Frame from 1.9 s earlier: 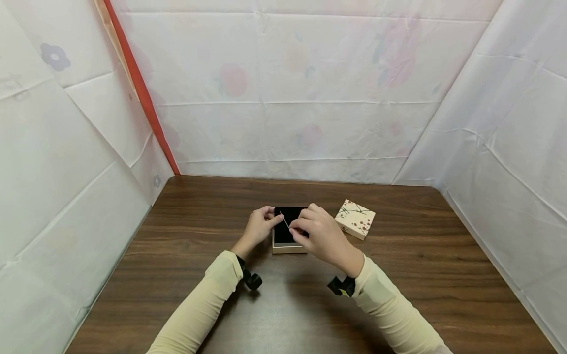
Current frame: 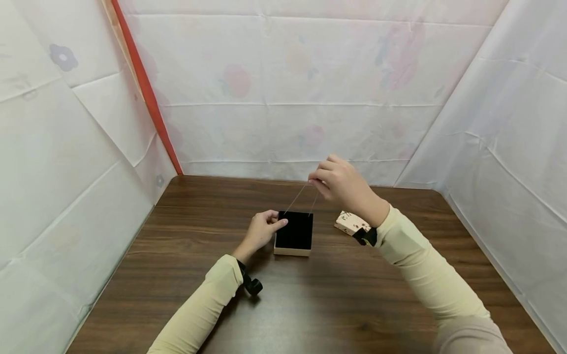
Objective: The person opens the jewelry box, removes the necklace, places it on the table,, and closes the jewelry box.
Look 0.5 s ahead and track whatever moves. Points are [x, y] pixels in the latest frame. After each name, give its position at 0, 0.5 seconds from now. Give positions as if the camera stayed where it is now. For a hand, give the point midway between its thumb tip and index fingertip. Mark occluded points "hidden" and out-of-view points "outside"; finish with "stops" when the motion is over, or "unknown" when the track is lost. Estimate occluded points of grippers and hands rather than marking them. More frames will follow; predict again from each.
right hand: [302, 182] [303, 170]

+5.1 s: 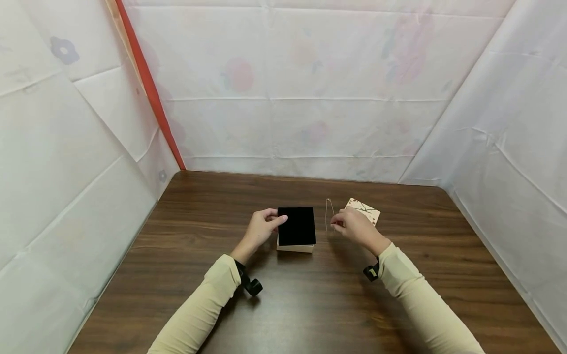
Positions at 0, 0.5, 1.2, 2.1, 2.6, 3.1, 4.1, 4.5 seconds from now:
thin chain necklace: [329, 217] [329, 222] [329, 229] [330, 232] stops
right hand: [325, 227] [324, 239] [322, 253] [322, 265] [320, 266] [319, 263] [316, 244] [314, 236]

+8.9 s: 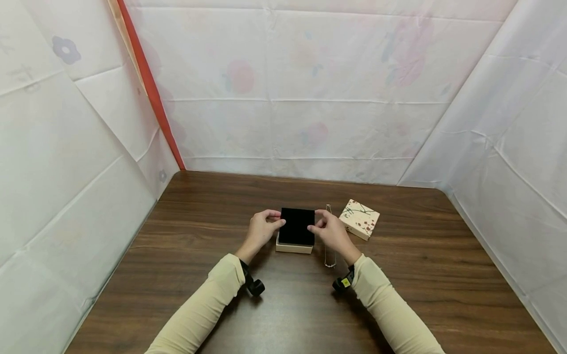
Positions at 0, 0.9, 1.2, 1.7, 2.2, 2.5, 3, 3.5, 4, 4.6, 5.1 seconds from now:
left hand: [276, 219] [274, 222] [274, 221] [276, 224] [279, 226] [279, 226] [279, 228] [280, 229] [280, 236] stops
right hand: [304, 220] [302, 222] [300, 220] [298, 226] [297, 228] [297, 228] [296, 230] [296, 231] [295, 235] stops

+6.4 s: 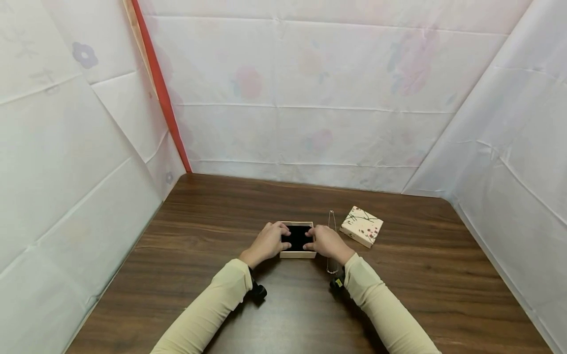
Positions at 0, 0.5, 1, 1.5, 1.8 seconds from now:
right hand: [296, 243] [296, 243] [296, 242] [305, 231] [316, 227]

